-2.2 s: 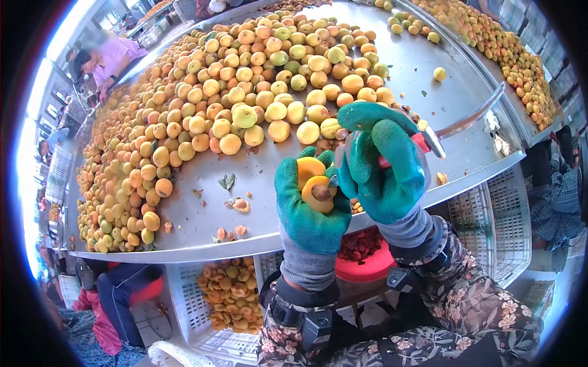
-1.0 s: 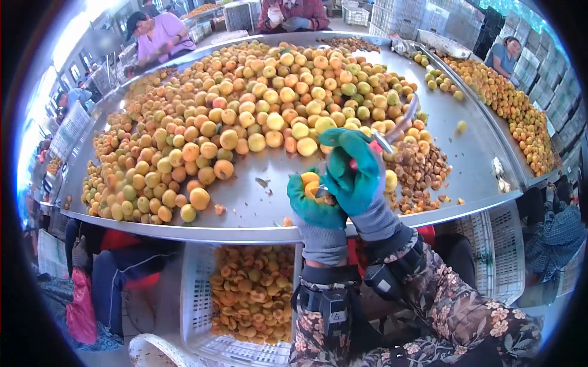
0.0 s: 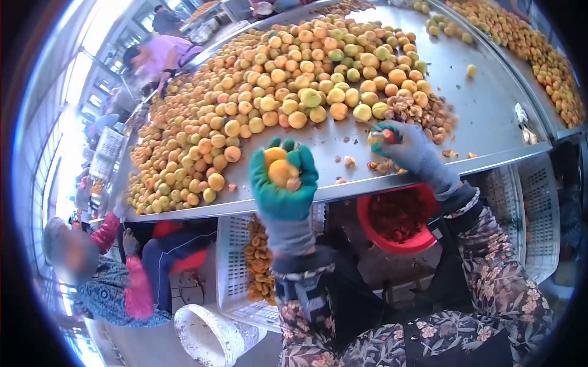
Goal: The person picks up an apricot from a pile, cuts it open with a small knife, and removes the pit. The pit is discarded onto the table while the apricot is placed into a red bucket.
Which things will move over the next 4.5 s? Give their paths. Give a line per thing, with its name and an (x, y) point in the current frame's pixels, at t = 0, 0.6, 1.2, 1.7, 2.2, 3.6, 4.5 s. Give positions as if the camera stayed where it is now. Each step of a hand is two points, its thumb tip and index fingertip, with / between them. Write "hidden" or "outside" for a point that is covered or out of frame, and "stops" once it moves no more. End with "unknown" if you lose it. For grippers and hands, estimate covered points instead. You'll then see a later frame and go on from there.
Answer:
curved knife with red handle: (386, 135) (385, 141) (431, 114) (419, 135) (410, 121) (417, 112) (411, 148)
orange apricot: (280, 168) (260, 213) hidden hidden hidden hidden hidden
yellow apricot: (375, 139) (390, 138) (408, 137) (370, 115) (371, 116) (368, 120) (378, 129)
left hand: (265, 160)/(270, 143) (274, 202)/(254, 186) (414, 155)/(395, 111) (378, 127)/(364, 101) (377, 130)/(364, 98) (386, 135)/(372, 108) (383, 142)/(382, 107)
right hand: (379, 148)/(381, 137) (393, 151)/(377, 125) (419, 129)/(409, 116) (412, 155)/(406, 143) (406, 137)/(405, 123) (421, 125)/(422, 109) (426, 152)/(424, 141)

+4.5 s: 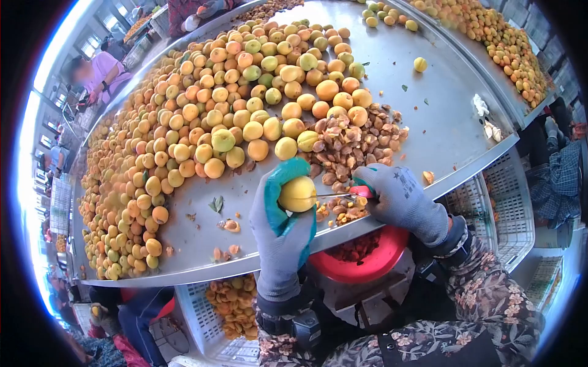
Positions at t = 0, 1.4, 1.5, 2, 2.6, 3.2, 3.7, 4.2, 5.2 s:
curved knife with red handle: (347, 194) (341, 186) (339, 185) (334, 176) (396, 143) (361, 178) (406, 138) (353, 189) (411, 148)
yellow apricot: (297, 194) (316, 179) (315, 178) (301, 166) (351, 166) (338, 174) (327, 180) (303, 199) (330, 202)
left hand: (306, 208)/(298, 165) (315, 193)/(293, 156) (317, 187)/(296, 155) (305, 175)/(307, 154) (362, 180)/(330, 152) (350, 175)/(346, 168) (276, 183)/(306, 163) (325, 194)/(302, 171) (335, 187)/(328, 174)
right hand: (368, 194)/(363, 182) (362, 192)/(357, 176) (360, 190)/(355, 174) (343, 187)/(338, 175) (363, 173)/(358, 155) (358, 182)/(360, 167) (373, 173)/(354, 160) (336, 203)/(327, 180) (347, 185)/(342, 149)

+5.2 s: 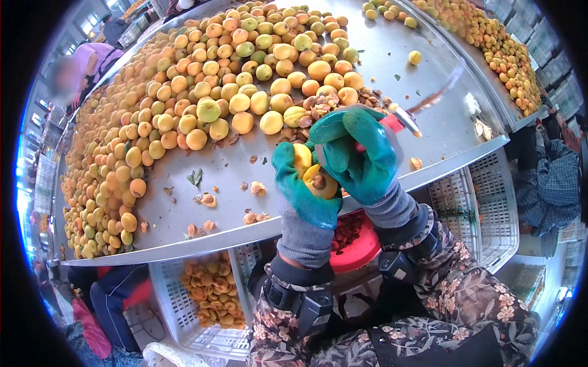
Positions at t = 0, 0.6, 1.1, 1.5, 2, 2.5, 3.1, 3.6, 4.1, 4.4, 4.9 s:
curved knife with red handle: (404, 117) (377, 101) (395, 101) (397, 92) (399, 104) (393, 101) (404, 108) (425, 127) (354, 114) (372, 121) (430, 119)
yellow apricot: (314, 174) (317, 176) (320, 164) (310, 138) (321, 166) (296, 136) (315, 170) (318, 183) (331, 194) (328, 194) (298, 160)
left hand: (320, 158)/(314, 145) (333, 161)/(315, 135) (338, 152)/(316, 128) (309, 128)/(314, 130) (333, 150)/(322, 130) (303, 123)/(312, 124) (327, 159)/(301, 133) (331, 162)/(309, 134) (323, 154)/(318, 133) (343, 168)/(334, 132) (309, 156)/(288, 129)
right hand: (334, 151)/(331, 113) (329, 132)/(326, 101) (347, 115)/(329, 117) (364, 85)/(335, 103) (332, 142)/(343, 100) (348, 105)/(338, 105) (358, 119)/(336, 100) (343, 160)/(347, 120) (334, 144)/(307, 145) (327, 178)/(314, 157) (386, 114)/(359, 90)

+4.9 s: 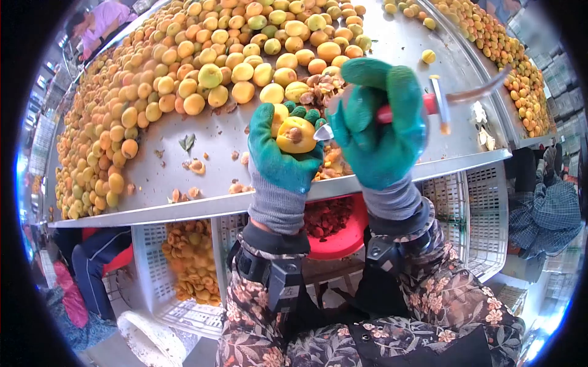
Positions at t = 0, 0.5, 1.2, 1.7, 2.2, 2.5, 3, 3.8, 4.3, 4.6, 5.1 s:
curved knife with red handle: (438, 102) (408, 113) (383, 85) (335, 89) (424, 100) (384, 132) (392, 86) (401, 72) (404, 84) (285, 145) (271, 166)
yellow apricot: (293, 132) (295, 131) (296, 130) (300, 133) (307, 133) (282, 123) (308, 141) (293, 133) (288, 125) (251, 111) (250, 134)
left hand: (306, 128)/(288, 100) (336, 132)/(298, 101) (315, 131)/(291, 99) (314, 138)/(305, 104) (331, 132)/(303, 100) (323, 129)/(301, 105) (341, 147)/(329, 110) (308, 135)/(283, 102) (301, 126)/(274, 95) (287, 139)/(266, 99) (271, 137)/(266, 117)
right hand: (392, 90)/(367, 60) (343, 86)/(327, 75) (353, 90)/(342, 85) (332, 98)/(327, 79) (377, 82)/(347, 64) (331, 106)/(321, 77) (338, 100)/(338, 77) (356, 70)/(331, 59) (353, 80)/(342, 77) (293, 147)/(285, 105) (283, 159)/(276, 138)

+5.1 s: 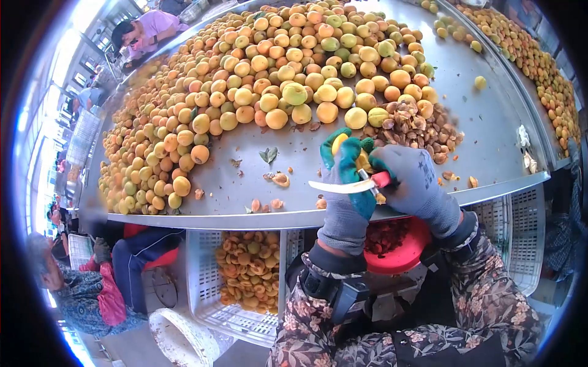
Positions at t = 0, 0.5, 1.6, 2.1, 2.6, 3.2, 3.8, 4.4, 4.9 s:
curved knife with red handle: (367, 184) (425, 129) (409, 181) (418, 164) (390, 167) (414, 179) (410, 173) (408, 179) (399, 169)
yellow apricot: (353, 155) (263, 214) hidden hidden hidden hidden hidden hidden hidden
yellow-orange apricot: hidden hidden (362, 178) (399, 168) (376, 166) (368, 162) (381, 159) (393, 164) (381, 145)
left hand: (372, 159)/(368, 141) (255, 211)/(249, 184) (356, 172)/(352, 147) (415, 186)/(395, 146) (398, 177)/(381, 146) (382, 176)/(370, 138) (389, 174)/(381, 131) (396, 180)/(381, 139) (398, 161)/(385, 128)
right hand: (378, 179)/(374, 160) (412, 142)/(418, 115) (417, 208)/(404, 188) (422, 189)/(418, 160) (400, 181)/(405, 164) (424, 189)/(417, 166) (429, 183)/(429, 168) (427, 189)/(421, 163) (417, 183)/(416, 155)

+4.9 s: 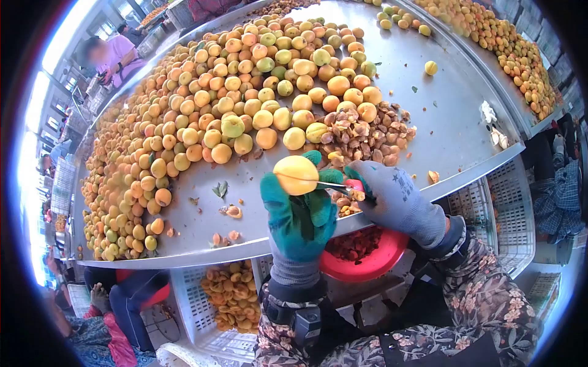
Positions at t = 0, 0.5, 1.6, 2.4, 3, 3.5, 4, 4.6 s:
curved knife with red handle: (336, 186) (367, 167) (387, 131) (468, 126) (455, 129) (445, 121) (438, 116) (347, 149)
yellow-orange apricot: (296, 175) (269, 164) (325, 169) (367, 199) (363, 199) (364, 200) (339, 188) (311, 186)
left hand: (310, 191)/(303, 154) (242, 165)/(273, 143) (282, 160)/(318, 158) (359, 178)/(372, 166) (367, 181)/(359, 161) (372, 191)/(362, 165) (322, 161)/(340, 155) (324, 179)/(305, 153)
right hand: (359, 197)/(352, 168) (362, 188)/(353, 163) (369, 148)/(359, 130) (408, 142)/(428, 110) (389, 153)/(403, 120) (388, 140)/(395, 109) (388, 141)/(375, 121) (349, 163)/(353, 149)

